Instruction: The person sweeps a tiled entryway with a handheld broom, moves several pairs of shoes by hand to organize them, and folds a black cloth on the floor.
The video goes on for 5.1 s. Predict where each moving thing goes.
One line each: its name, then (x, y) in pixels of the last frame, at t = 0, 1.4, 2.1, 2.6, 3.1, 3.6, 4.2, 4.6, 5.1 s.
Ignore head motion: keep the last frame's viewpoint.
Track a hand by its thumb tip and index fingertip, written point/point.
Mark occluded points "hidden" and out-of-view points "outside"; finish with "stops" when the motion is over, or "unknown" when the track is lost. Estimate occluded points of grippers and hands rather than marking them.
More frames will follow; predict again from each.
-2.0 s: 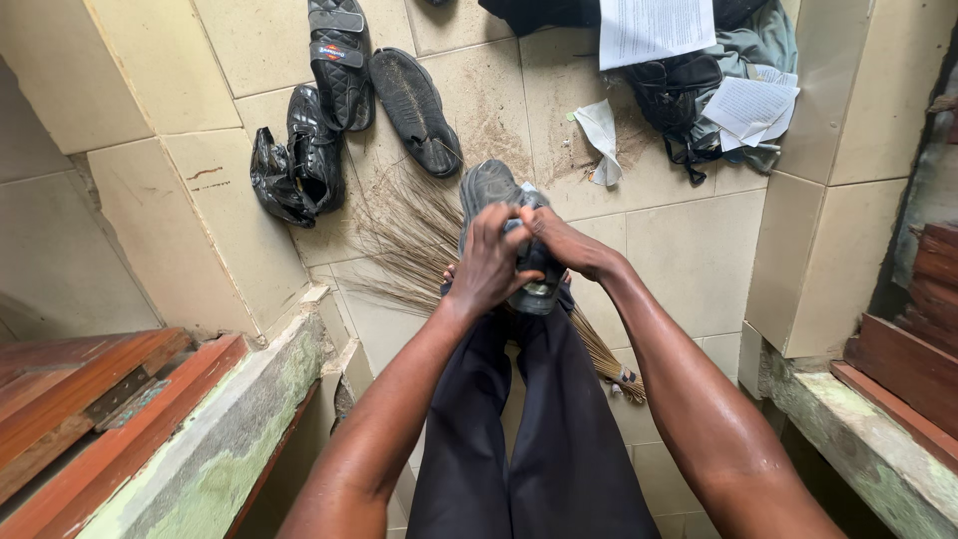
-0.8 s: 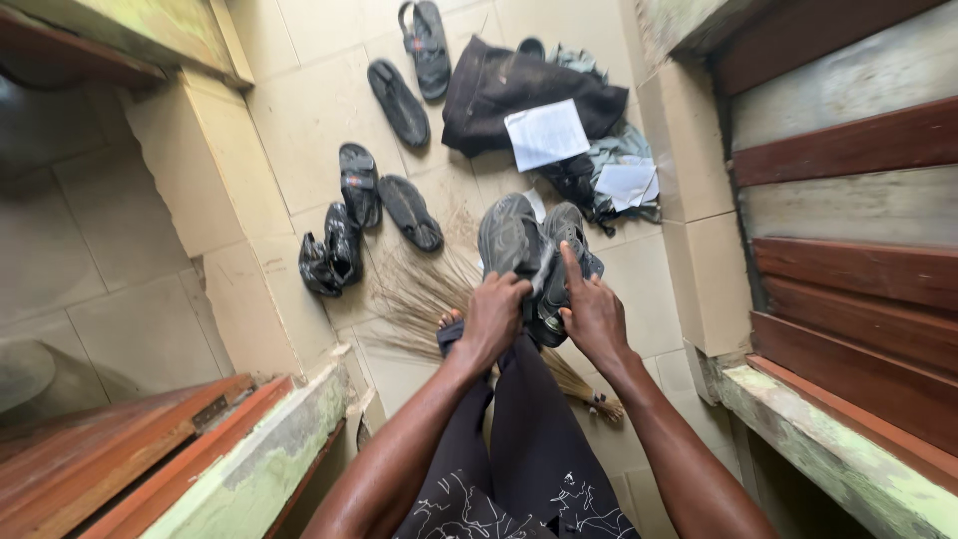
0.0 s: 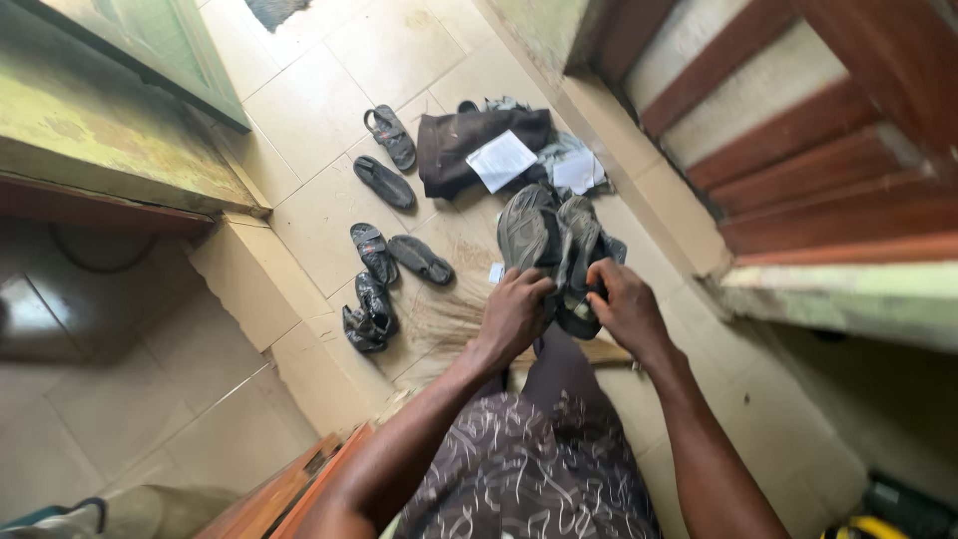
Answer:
dusty dark grey sneaker: (528, 240) outside outside outside outside outside outside outside outside
dusty dark grey sneaker: (584, 258) outside outside outside outside outside outside outside outside
left hand: (547, 306)/(553, 290) outside outside outside outside outside outside outside outside
right hand: (588, 297)/(595, 277) outside outside outside outside outside outside outside outside

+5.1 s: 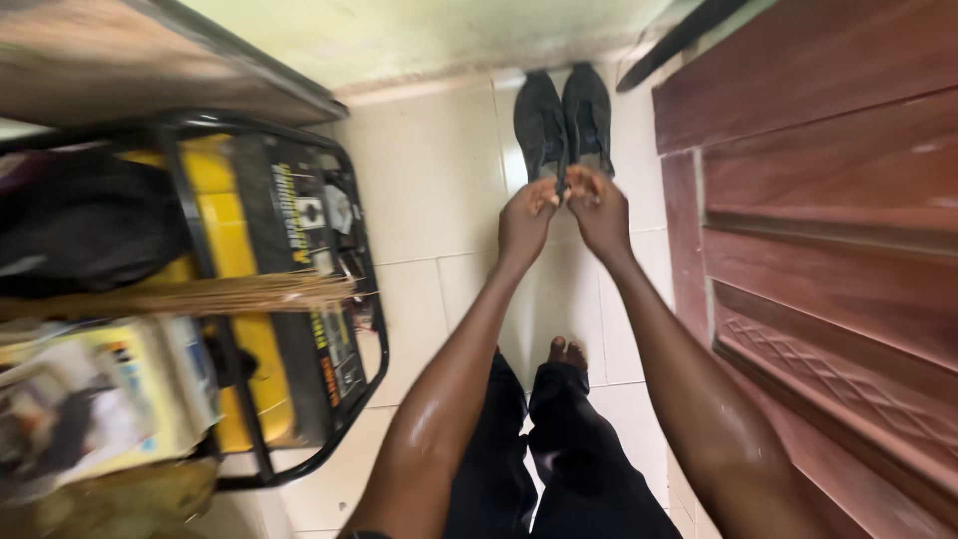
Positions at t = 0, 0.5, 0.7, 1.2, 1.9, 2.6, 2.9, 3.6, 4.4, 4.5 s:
left hand: (559, 196)/(555, 178) (379, 418)/(406, 370) outside outside outside outside outside outside outside outside
right hand: (572, 194)/(573, 171) (514, 374)/(505, 333) outside/(421, 505) outside outside outside outside outside outside outside

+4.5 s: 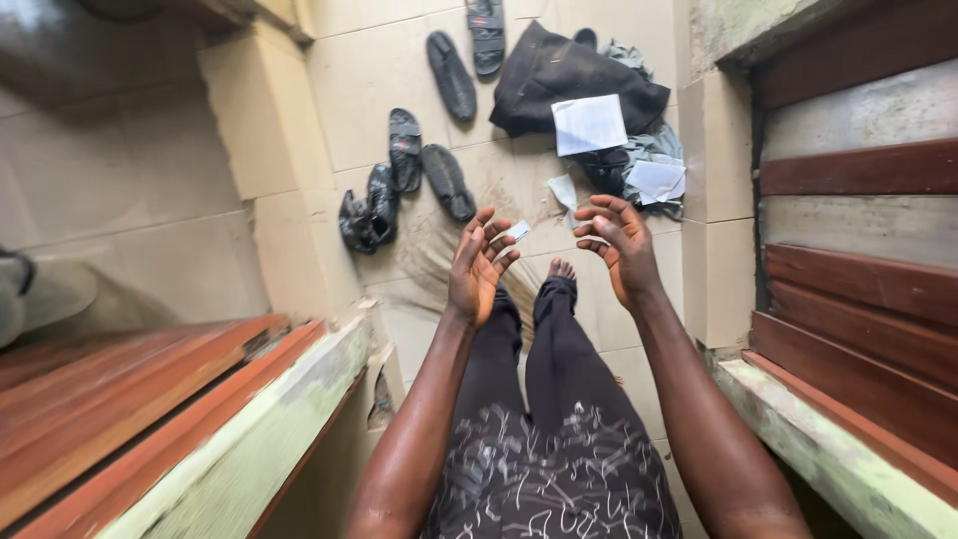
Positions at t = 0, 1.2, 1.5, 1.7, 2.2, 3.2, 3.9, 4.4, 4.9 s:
white printed paper sheets: (590, 124) (593, 115) (631, 84) stops
black shoe with protruding tongue: (603, 168) (603, 168) (590, 149) (604, 149) (518, 163) (485, 194) (489, 191) (501, 194) (507, 182)
shiny black lace-up shoe: (382, 202) (382, 202) (382, 202) (382, 202) (382, 202) (382, 202) (413, 241) (463, 223) (547, 236)
left hand: (474, 232)/(489, 210) (540, 201)/(546, 195) (537, 200)/(543, 194) (535, 205)/(541, 201) (505, 207)/(510, 201) (402, 251)/(394, 235) (431, 254)/(424, 264) (466, 248)/(455, 244) (562, 263)/(562, 259)
right hand: (600, 220)/(596, 199) (579, 132)/(578, 136) (583, 137)/(581, 135) (560, 148)/(563, 138) (522, 158)/(531, 149) (479, 182)/(480, 178) (489, 179)/(493, 181) (503, 201)/(508, 193) (512, 206)/(519, 188)

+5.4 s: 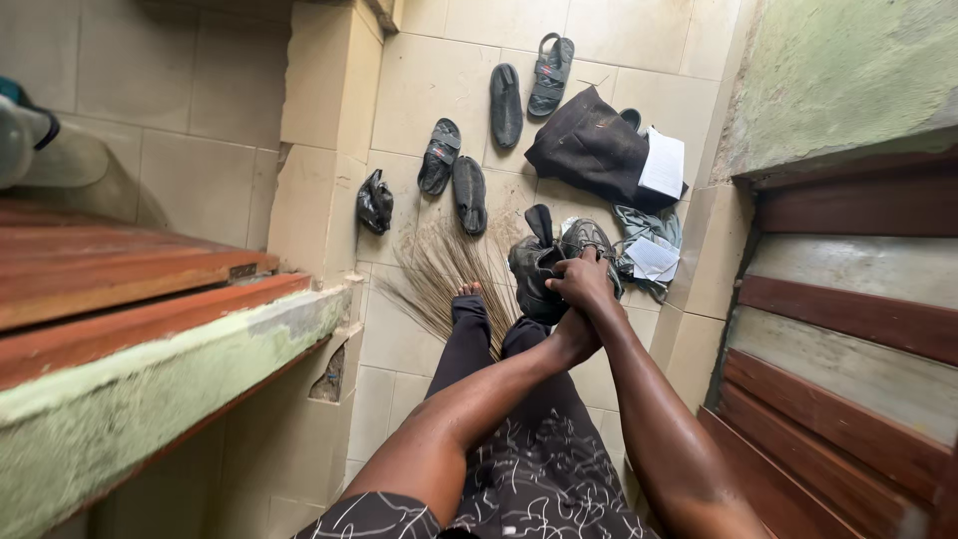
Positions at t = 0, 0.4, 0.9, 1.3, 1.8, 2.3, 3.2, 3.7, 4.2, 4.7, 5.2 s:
black shoe with protruding tongue: (536, 274) (531, 292) (541, 318) (589, 330) (568, 339) (610, 437) outside outside outside outside outside
shiny black lace-up shoe: (590, 252) (583, 261) (550, 296) (562, 255) (583, 384) (597, 513) outside outside outside outside outside
left hand: (608, 327)/(619, 309) (615, 331)/(631, 311) (599, 356)/(599, 350) (615, 348)/(618, 305) (585, 355)/(623, 330) (578, 446)/(599, 445) outside outside outside outside outside
right hand: (543, 286)/(552, 270) (554, 302)/(558, 285) (563, 296)/(562, 289) (604, 283)/(593, 261) (578, 353)/(591, 323) (573, 534)/(644, 521) outside outside outside outside outside

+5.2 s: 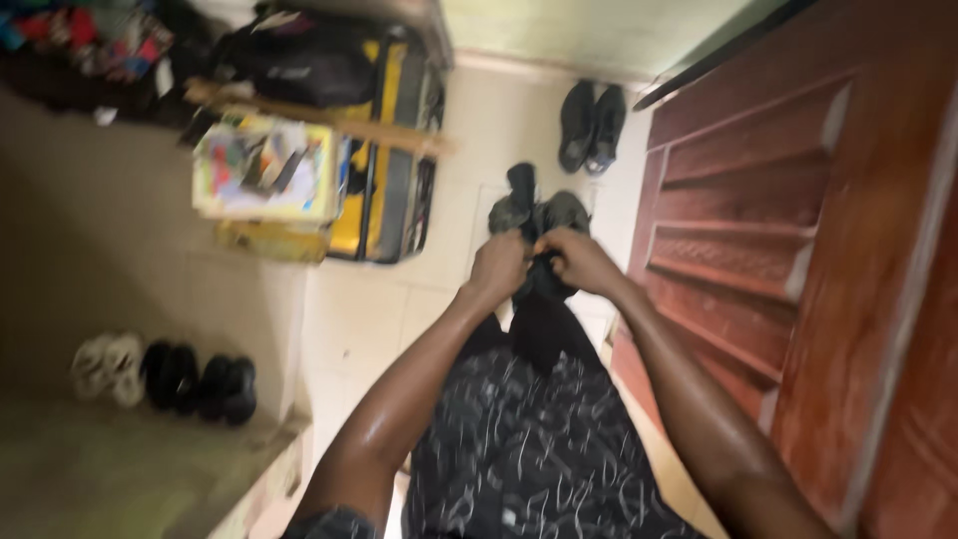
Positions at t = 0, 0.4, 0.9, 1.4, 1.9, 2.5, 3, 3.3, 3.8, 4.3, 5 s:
black shoe with protruding tongue: (515, 232) (518, 190) (506, 148) (509, 110) (506, 116) (506, 116) (506, 116) (506, 116) (506, 116) hidden hidden
shiny black lace-up shoe: (563, 237) (553, 202) (537, 152) (540, 110) (539, 116) (539, 116) (539, 116) (539, 116) hidden hidden hidden
left hand: (525, 265)/(529, 256) (520, 225)/(525, 221) (508, 177)/(512, 174) (516, 169)/(510, 147) (523, 183)/(514, 175) (466, 144)/(472, 141) (341, 211)/(354, 194) (308, 308)/(324, 279) (335, 509)/(328, 459) outside outside
right hand: (559, 264)/(540, 248) (556, 222)/(534, 206) (534, 179)/(525, 164) (534, 152)/(528, 141) (525, 198)/(531, 175) (515, 128)/(524, 105) (441, 168)/(439, 146) (389, 213)/(376, 191) (328, 375)/(309, 365) outside outside

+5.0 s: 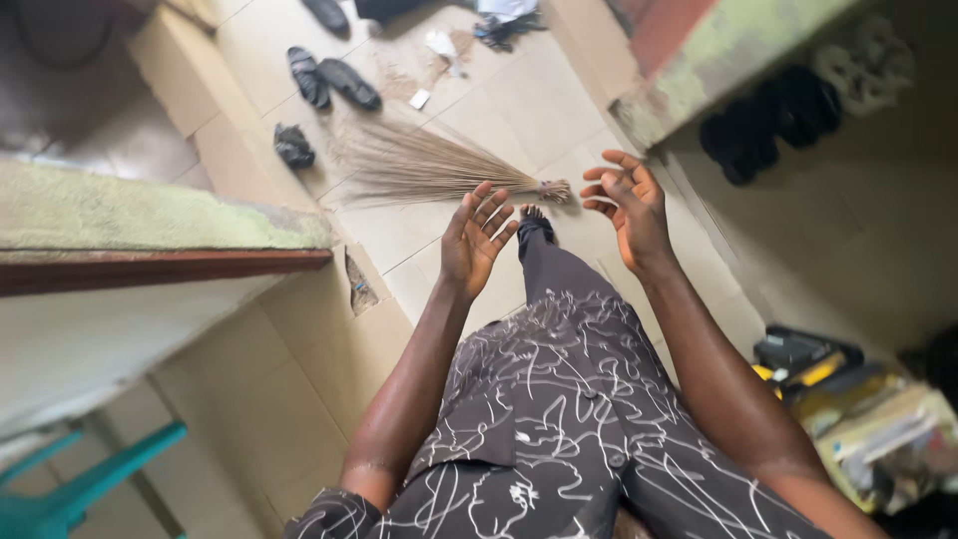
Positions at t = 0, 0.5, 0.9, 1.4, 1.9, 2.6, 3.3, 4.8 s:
dusty black slip-on shoe: (349, 84) (349, 84) (349, 84) (349, 84) (349, 84) (349, 84) (354, 86) (328, 62)
left hand: (464, 197)/(488, 183) (384, 92)/(402, 77) (317, 37)/(338, 26) outside outside (301, 43)/(311, 46) (341, 92)/(348, 96) (339, 70)/(337, 80)
right hand: (609, 178)/(607, 154) (498, 0)/outside outside outside outside (323, 23)/(323, 21) (369, 95)/(368, 93) (330, 22)/outside

